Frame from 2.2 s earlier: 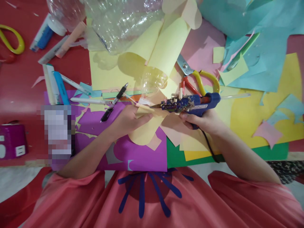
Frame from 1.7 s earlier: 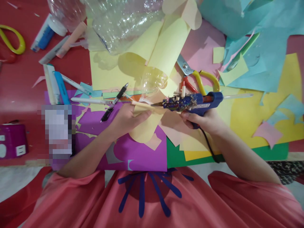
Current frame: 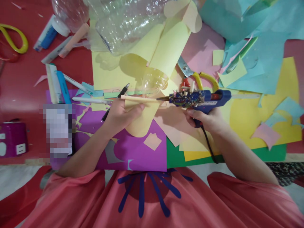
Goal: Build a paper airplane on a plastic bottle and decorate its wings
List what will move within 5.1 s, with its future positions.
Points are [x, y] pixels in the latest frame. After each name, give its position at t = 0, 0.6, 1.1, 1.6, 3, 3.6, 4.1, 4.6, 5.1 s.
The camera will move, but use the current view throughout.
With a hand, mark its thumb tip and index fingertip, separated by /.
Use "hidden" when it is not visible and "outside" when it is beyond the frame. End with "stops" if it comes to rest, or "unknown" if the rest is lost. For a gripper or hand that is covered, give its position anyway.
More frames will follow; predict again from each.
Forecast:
blue hot glue gun: [204, 100] [205, 99] [207, 98] [207, 98] [281, 106] [276, 108] stops
yellow paper wing: [141, 117] [139, 116] [138, 115] [138, 114] [146, 121] [156, 119] [188, 97] [204, 96] [207, 107]
plastic bottle airplane wrapped in yellow paper: [166, 55] [166, 55] [166, 55] [166, 55] [166, 55] [166, 55] [167, 56] [165, 66] [172, 97]
left hand: [144, 106]/[142, 109] [143, 103]/[142, 106] [140, 102]/[136, 107] [141, 102]/[136, 107] [148, 108]/[147, 111] [154, 110]/[155, 116] [146, 104]/[146, 110] [154, 116]/[157, 113] [168, 145]/[167, 142]
right hand: [182, 111]/[193, 121] [184, 109]/[194, 120] [184, 109]/[194, 119] [185, 109]/[193, 118] [292, 100]/[280, 118] [188, 119]/[182, 117] [195, 89]/[198, 94] [209, 85]/[213, 84] [204, 90]/[204, 92]

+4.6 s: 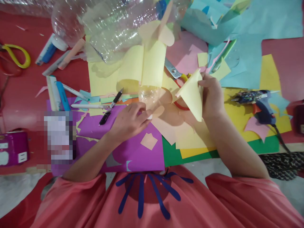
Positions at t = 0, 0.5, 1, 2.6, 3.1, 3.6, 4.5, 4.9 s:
yellow paper wing: [192, 95] [195, 104] [178, 122] hidden hidden [180, 96] stops
plastic bottle airplane wrapped in yellow paper: [153, 71] [161, 97] [149, 98] stops
left hand: [149, 116]/[150, 114] [163, 143]/[162, 141] [153, 124]/[156, 105] [157, 128]/[155, 108] [157, 129]/[156, 107] stops
right hand: [195, 85]/[199, 83] [190, 90]/[191, 91] [170, 111]/[172, 112] unknown

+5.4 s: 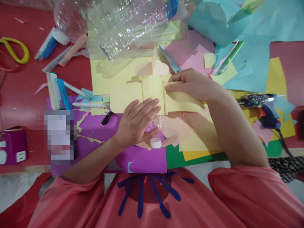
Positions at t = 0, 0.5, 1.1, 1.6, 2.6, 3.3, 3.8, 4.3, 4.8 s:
yellow paper wing: [183, 100] [183, 101] [184, 102] [183, 104] [183, 103] [182, 103] [179, 87] [174, 83] [178, 51]
plastic bottle airplane wrapped in yellow paper: [154, 99] [154, 99] [154, 99] [154, 99] [154, 99] [153, 99] [149, 94] [147, 90] [151, 83]
left hand: [162, 130]/[161, 109] [161, 130]/[161, 108] [162, 130]/[163, 109] [162, 130]/[164, 108] [163, 131]/[163, 109] [163, 132]/[164, 110] [158, 126]/[157, 103] [155, 125]/[156, 96] [156, 134]/[161, 101]
right hand: [165, 90]/[169, 95] [164, 90]/[169, 95] [169, 95]/[181, 84] [165, 101]/[173, 87] [164, 100]/[171, 96] [163, 100]/[173, 96] [172, 87]/[171, 76] [164, 113]/[168, 117] [161, 106]/[169, 93]

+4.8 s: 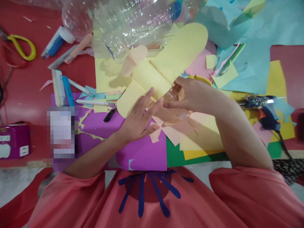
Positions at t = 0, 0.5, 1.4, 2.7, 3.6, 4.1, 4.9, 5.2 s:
yellow paper wing: [181, 51] [155, 33] [141, 29] stops
plastic bottle airplane wrapped in yellow paper: [154, 81] [157, 71] [148, 66] stops
peach paper sheet: [171, 123] [171, 123] [168, 112] [157, 113] [161, 106] [155, 118] [156, 122] [155, 126]
left hand: [158, 131]/[163, 99] [149, 112]/[151, 89] [147, 104]/[147, 82] [139, 99]/[136, 93] [137, 95]/[131, 95] [146, 105]/[143, 103] [143, 102]/[147, 98] [147, 107]/[151, 105]
right hand: [163, 104]/[171, 93] [175, 78]/[172, 62] [178, 132]/[167, 120] [191, 93]/[168, 94] [186, 97]/[186, 100] [170, 106]/[170, 105] [175, 103]/[165, 99] [180, 97]/[169, 104]

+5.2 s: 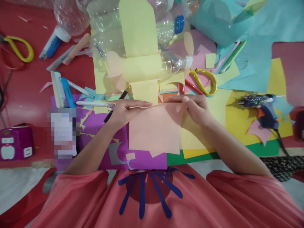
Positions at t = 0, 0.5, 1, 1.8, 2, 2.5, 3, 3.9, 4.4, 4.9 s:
peach paper sheet: [155, 127] [156, 131] [155, 131] [153, 130] [154, 129] [155, 127] [157, 127] [158, 128] [158, 125] [158, 122]
left hand: [147, 108]/[151, 106] [152, 114]/[156, 114] [146, 110]/[151, 109] [142, 107]/[149, 107] [140, 105]/[149, 104] [156, 138]/[162, 128] [162, 137]/[165, 120] [157, 139]/[159, 119] [156, 135]/[159, 116] [157, 130]/[160, 109]
right hand: [180, 99]/[168, 105] [167, 116]/[161, 113] [165, 115]/[159, 110] [165, 108]/[160, 108] [169, 111]/[160, 103] [170, 116]/[160, 106] [167, 116]/[158, 107] [160, 137]/[158, 118] [160, 132]/[159, 110] [158, 128]/[158, 104]

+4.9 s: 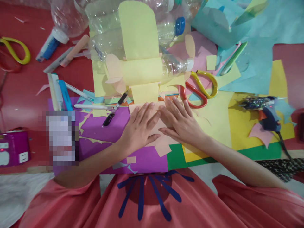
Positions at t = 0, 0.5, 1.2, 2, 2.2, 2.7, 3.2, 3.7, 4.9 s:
left hand: [157, 133]/[161, 112] [159, 133]/[160, 110] [159, 132]/[157, 110] [157, 130]/[156, 108] [157, 130]/[157, 108] [158, 130]/[156, 107] [158, 130]/[155, 106] [158, 130]/[154, 106] [152, 122]/[149, 105]
right hand: [159, 131]/[158, 106] [159, 125]/[157, 104] [158, 126]/[157, 104] [158, 125]/[157, 104] [158, 125]/[157, 105] [155, 122]/[153, 104] [155, 123]/[154, 104] [155, 123]/[153, 104] [167, 114]/[164, 105]

